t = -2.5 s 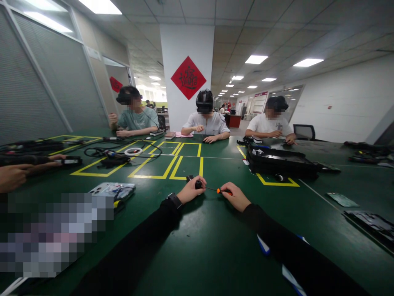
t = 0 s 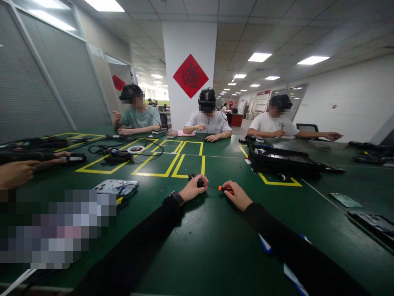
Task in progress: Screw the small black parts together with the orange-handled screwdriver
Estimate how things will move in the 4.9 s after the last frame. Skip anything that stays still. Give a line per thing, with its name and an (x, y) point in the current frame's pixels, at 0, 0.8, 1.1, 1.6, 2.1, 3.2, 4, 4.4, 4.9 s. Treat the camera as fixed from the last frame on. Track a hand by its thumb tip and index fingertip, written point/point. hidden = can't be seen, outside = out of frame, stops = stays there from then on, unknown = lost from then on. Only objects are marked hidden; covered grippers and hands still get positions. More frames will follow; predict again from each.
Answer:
small black part with white label: (201, 183) (200, 183) (201, 183) (200, 183) (202, 182) (227, 177) (252, 184) stops
left hand: (207, 189)/(208, 183) (207, 189)/(208, 183) (207, 189)/(208, 183) (208, 189)/(208, 183) (204, 188)/(206, 180) (221, 188)/(219, 179) (218, 189)/(215, 190) (215, 185)/(215, 187) (218, 188)/(222, 187)
right hand: (226, 192)/(223, 189) (226, 188)/(222, 190) (224, 192)/(223, 189) (224, 192)/(222, 190) (228, 190)/(227, 188) (226, 183)/(228, 173) (249, 187)/(249, 178) (251, 187)/(249, 178) (257, 189)/(248, 181)

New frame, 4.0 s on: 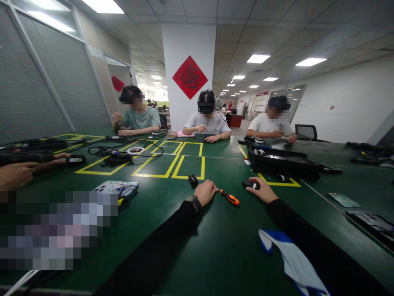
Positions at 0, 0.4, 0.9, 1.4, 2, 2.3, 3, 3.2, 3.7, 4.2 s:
small black part with white label: (251, 185) (252, 184) (252, 186) (303, 186) (300, 185) stops
left hand: (218, 190)/(215, 191) (215, 186)/(215, 187) (218, 189)/(222, 188) (217, 189)/(218, 187) (219, 187)/(221, 191) (218, 185)/(219, 192) (225, 198)/(224, 184) (225, 200)/(224, 188) stops
right hand: (249, 188)/(249, 179) (250, 187)/(249, 178) (256, 189)/(248, 182) (300, 189)/(304, 185) (225, 192)/(223, 188) (222, 187)/(221, 187) (302, 183)/(301, 182) (310, 187)/(310, 186) (307, 187)/(307, 186) (305, 185)/(305, 186)

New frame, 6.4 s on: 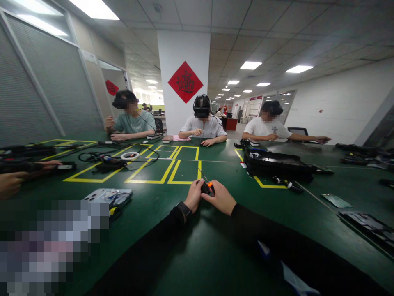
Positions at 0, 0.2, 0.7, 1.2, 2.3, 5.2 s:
orange-handled screwdriver: (210, 185) (216, 188) (216, 195) stops
small black part: (204, 188) (199, 190) (195, 191) (195, 187) stops
left hand: (204, 179)/(206, 181) (201, 180)/(202, 181) (195, 180)/(200, 181) (202, 187)/(203, 185) stops
right hand: (205, 193)/(209, 190) (217, 190)/(217, 197) (218, 198)/(217, 195) stops

